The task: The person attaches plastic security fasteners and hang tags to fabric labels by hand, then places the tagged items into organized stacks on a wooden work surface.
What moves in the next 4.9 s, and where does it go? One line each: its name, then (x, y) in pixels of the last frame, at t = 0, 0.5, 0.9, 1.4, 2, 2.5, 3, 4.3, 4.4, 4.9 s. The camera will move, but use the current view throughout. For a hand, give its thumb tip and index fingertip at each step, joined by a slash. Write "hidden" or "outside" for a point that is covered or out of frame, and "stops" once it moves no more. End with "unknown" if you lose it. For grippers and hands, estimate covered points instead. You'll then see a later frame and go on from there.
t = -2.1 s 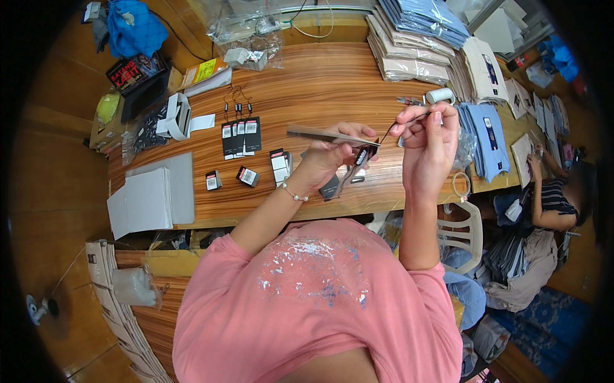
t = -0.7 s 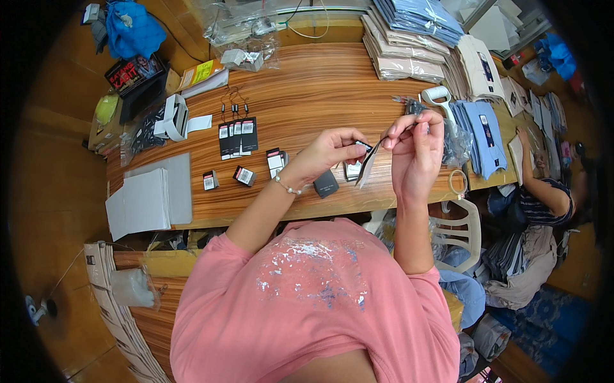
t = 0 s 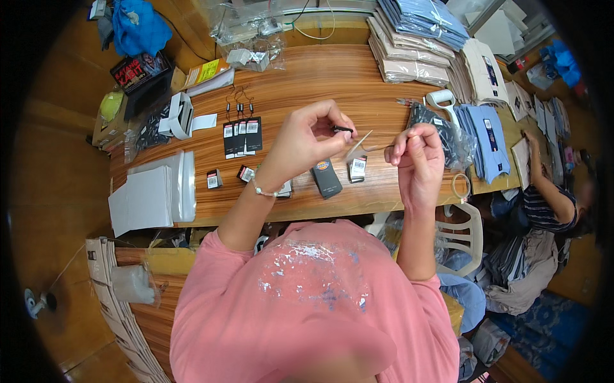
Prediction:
black hang tag set with string fastener: (358, 146) (355, 149) (359, 158) (361, 156) (364, 156) (358, 159) (361, 167) (371, 173) (367, 170) (370, 180)
left hand: (347, 130)/(342, 126) (353, 123)/(359, 124) (355, 123)/(362, 127) (359, 123)/(363, 124) (365, 129)/(368, 127) (366, 132)/(371, 133) (368, 145)/(371, 146) (374, 143)/(378, 146) (375, 146)/(379, 151) (378, 153)/(380, 158)
right hand: (415, 137)/(413, 132) (388, 140)/(390, 135) (378, 140)/(388, 132) (381, 134)/(382, 127) (382, 134)/(383, 128) (387, 138)/(386, 131) (382, 147)/(388, 142) (394, 150)/(392, 145) (391, 155)/(392, 150) (391, 159)/(394, 153)

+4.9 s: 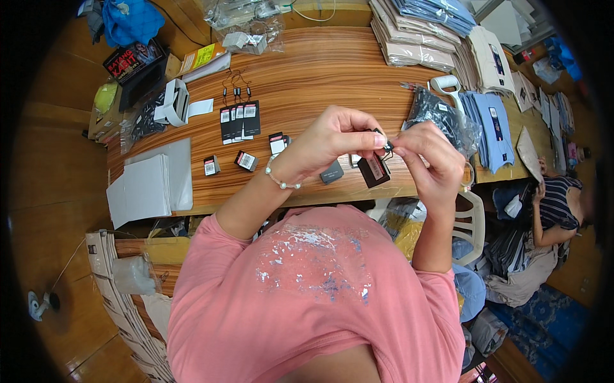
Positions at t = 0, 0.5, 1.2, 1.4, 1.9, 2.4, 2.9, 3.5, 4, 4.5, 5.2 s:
black hang tag set with string fastener: (373, 169) (369, 164) (373, 158) (375, 151) (358, 129) (335, 113) (310, 101) (301, 101) (284, 97) (266, 117) (257, 120)
left hand: (382, 141)/(384, 146) (383, 137)/(386, 141) (390, 131)/(384, 116) (394, 111)/(387, 100) (365, 34)/(354, 31) (325, 15)/(319, 11) (281, 6)/(278, 9) (267, 4)/(274, 15) (256, 8)/(260, 17) (254, 55)/(254, 61) (235, 90)/(229, 79)
right hand: (396, 147)/(399, 142) (399, 143)/(400, 140) (393, 131)/(385, 120) (389, 125)/(383, 111) (356, 110)/(347, 85) (344, 101)/(336, 76) (322, 97)/(315, 72) (312, 98)/(303, 73) (296, 88)/(287, 68) (271, 107)/(266, 97) (262, 102)/(257, 90)

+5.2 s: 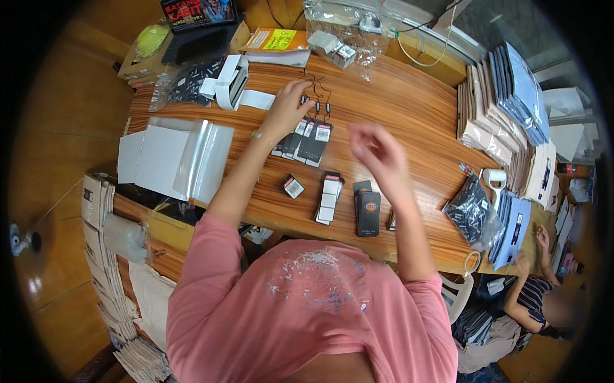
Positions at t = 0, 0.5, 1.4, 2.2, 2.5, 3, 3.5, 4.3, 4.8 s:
black hang tag with oval logo: (368, 214) (368, 214) (371, 212) (386, 223) (405, 240) (421, 261) (420, 264) (446, 246) (434, 249)
small barcode label with red stripe: (392, 220) (392, 220) (405, 212) (412, 228) (427, 254) (428, 262) (426, 262) (455, 243) (442, 243)
left hand: (316, 101)/(313, 85) (365, 203)/(368, 188) (371, 210)/(374, 185) (390, 212)/(393, 201) (407, 229)/(406, 221) (420, 251)/(422, 240) (421, 251)/(423, 243) (456, 230)/(454, 228) (443, 231)/(442, 230)
right hand: (356, 156)/(356, 138) outside (403, 211)/(409, 202) (411, 226)/(421, 219) (424, 249)/(439, 235) (424, 254)/(447, 244) (424, 256)/(439, 249) (482, 245)/(481, 246) (492, 253)/(492, 250)

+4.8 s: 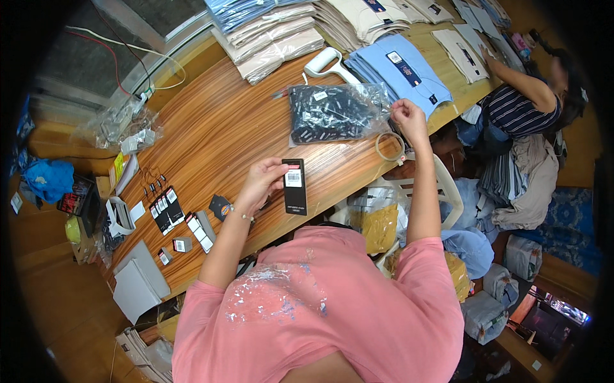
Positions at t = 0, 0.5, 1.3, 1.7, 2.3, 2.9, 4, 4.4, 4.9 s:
black hang tag with oval logo: (295, 187) (255, 215) (251, 220) (249, 223) (254, 224) (251, 227) (261, 223) (255, 226) (264, 204)
small barcode label with red stripe: (294, 175) (251, 204) (248, 208) (246, 213) (250, 214) (249, 217) (258, 215) (252, 216) (258, 189)
black string fastener: hidden hidden hidden hidden hidden hidden (371, 115) (373, 84) (263, 156)
left hand: (285, 166)/(286, 165) (242, 196)/(243, 195) (240, 200)/(240, 199) (238, 205)/(238, 203) (242, 204)/(242, 200) (238, 207)/(239, 204) (247, 205)/(248, 203) (241, 207)/(241, 205) (243, 182)/(249, 182)
right hand: (395, 112)/(392, 109) (413, 104)/(416, 98) (377, 89)/(372, 84) (362, 96)/(364, 99) (337, 196)/(334, 189) (360, 224)/(358, 214) (375, 116)/(377, 115) (376, 81)/(376, 79) (270, 156)/(271, 148)

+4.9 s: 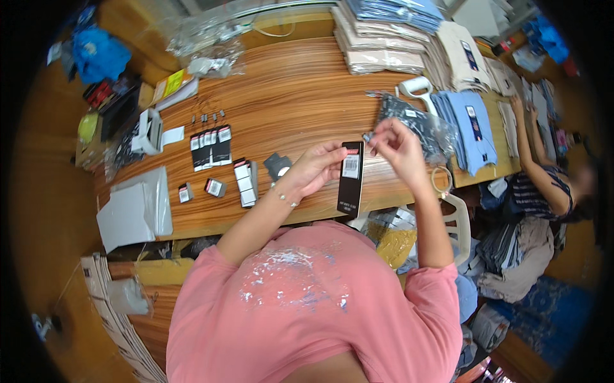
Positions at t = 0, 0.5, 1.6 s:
black hang tag with oval logo: (350, 179) (325, 192) (303, 175)
small barcode label with red stripe: (351, 164) (326, 178) (305, 167)
black string fastener: (369, 138) (347, 176) (339, 154)
left hand: (341, 150)/(345, 153) (319, 163)/(322, 163) (299, 161)/(300, 152)
right hand: (376, 141)/(380, 135) (342, 180)/(349, 171) (342, 152)/(343, 148)

